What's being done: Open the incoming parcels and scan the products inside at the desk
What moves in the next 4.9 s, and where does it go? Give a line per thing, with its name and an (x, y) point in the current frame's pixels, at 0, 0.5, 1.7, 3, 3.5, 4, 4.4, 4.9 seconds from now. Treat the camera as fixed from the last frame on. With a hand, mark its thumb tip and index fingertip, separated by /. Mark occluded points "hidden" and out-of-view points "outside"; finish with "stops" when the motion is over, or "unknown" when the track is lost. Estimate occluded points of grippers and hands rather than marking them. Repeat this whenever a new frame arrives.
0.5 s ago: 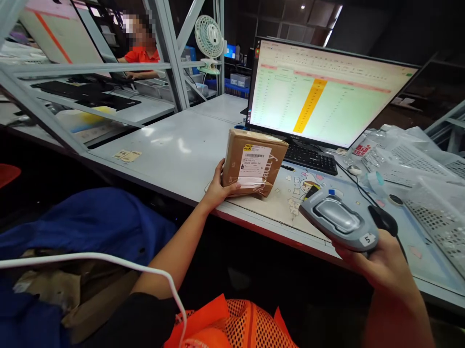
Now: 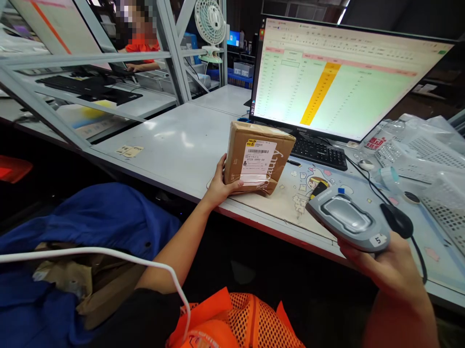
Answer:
brown cardboard parcel with white label: (258, 159) (258, 160) (252, 161) (247, 170) (247, 170) (243, 169) (240, 168) (224, 178)
gray barcode scanner: (347, 220) (350, 225) (325, 178) (360, 189) stops
yellow and black utility knife: (319, 188) (319, 188) (319, 188) (324, 186) (310, 173) (324, 206) (341, 212) (338, 210)
left hand: (243, 182)/(226, 154) (243, 182)/(225, 154) (242, 182)/(223, 155) (232, 164)/(224, 123) (232, 185)/(227, 158) unknown
right hand: (342, 242)/(349, 248) (341, 248)/(351, 253) (329, 164)/(331, 159) (319, 171)/(310, 168) (291, 153)/(288, 161) (297, 180)/(287, 182) (324, 183)/(320, 184) (318, 188)/(316, 184)

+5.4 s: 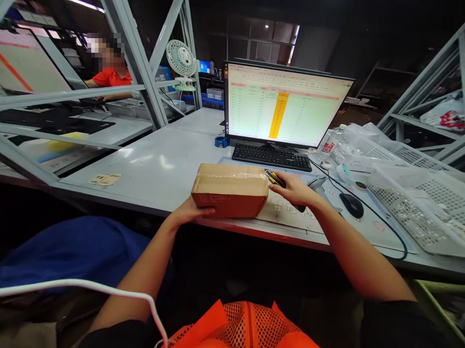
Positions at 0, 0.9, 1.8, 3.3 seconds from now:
brown cardboard parcel with white label: (230, 190) (236, 191) (234, 188) (238, 185)
yellow and black utility knife: (282, 185) (283, 165) (295, 188) hidden
left hand: (216, 210)/(216, 191) (217, 207)/(208, 176) (219, 198)/(208, 165) (227, 188)/(222, 195)
right hand: (269, 186)/(266, 179) (273, 170)/(263, 160) (298, 191)/(291, 182) (254, 152)/(265, 164)

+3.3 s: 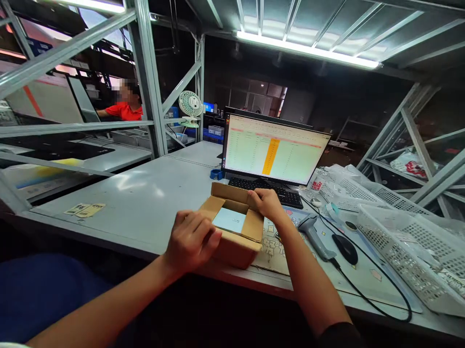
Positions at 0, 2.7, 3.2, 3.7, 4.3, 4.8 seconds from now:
brown cardboard parcel with white label: (232, 225) outside hidden hidden hidden hidden
gray barcode scanner: (315, 237) (315, 237) (315, 237) (315, 237) (311, 226) (315, 216)
pale blue product box with pink card: (230, 220) hidden hidden hidden (249, 230) (269, 268)

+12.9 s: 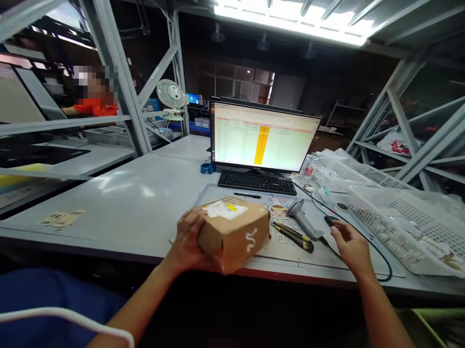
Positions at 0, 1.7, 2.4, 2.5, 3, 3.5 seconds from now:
gray barcode scanner: (303, 218) (297, 209) (288, 201) (287, 201) (298, 206) (298, 206)
yellow and black utility knife: (294, 237) (294, 237) (294, 237) (294, 237) (294, 238) (274, 223)
brown taped Sbeauty cardboard parcel: (232, 232) (213, 216) (215, 224) stops
left hand: (220, 246)/(211, 219) (217, 225)/(217, 189) (228, 226)/(225, 196) (229, 227)/(226, 196) (183, 228)/(174, 189) (199, 238)/(193, 209)
right hand: (329, 228)/(329, 223) (294, 199)/(298, 197) (282, 196)/(280, 190) (282, 196)/(279, 189) (277, 220)/(274, 210) (270, 211)/(263, 205)

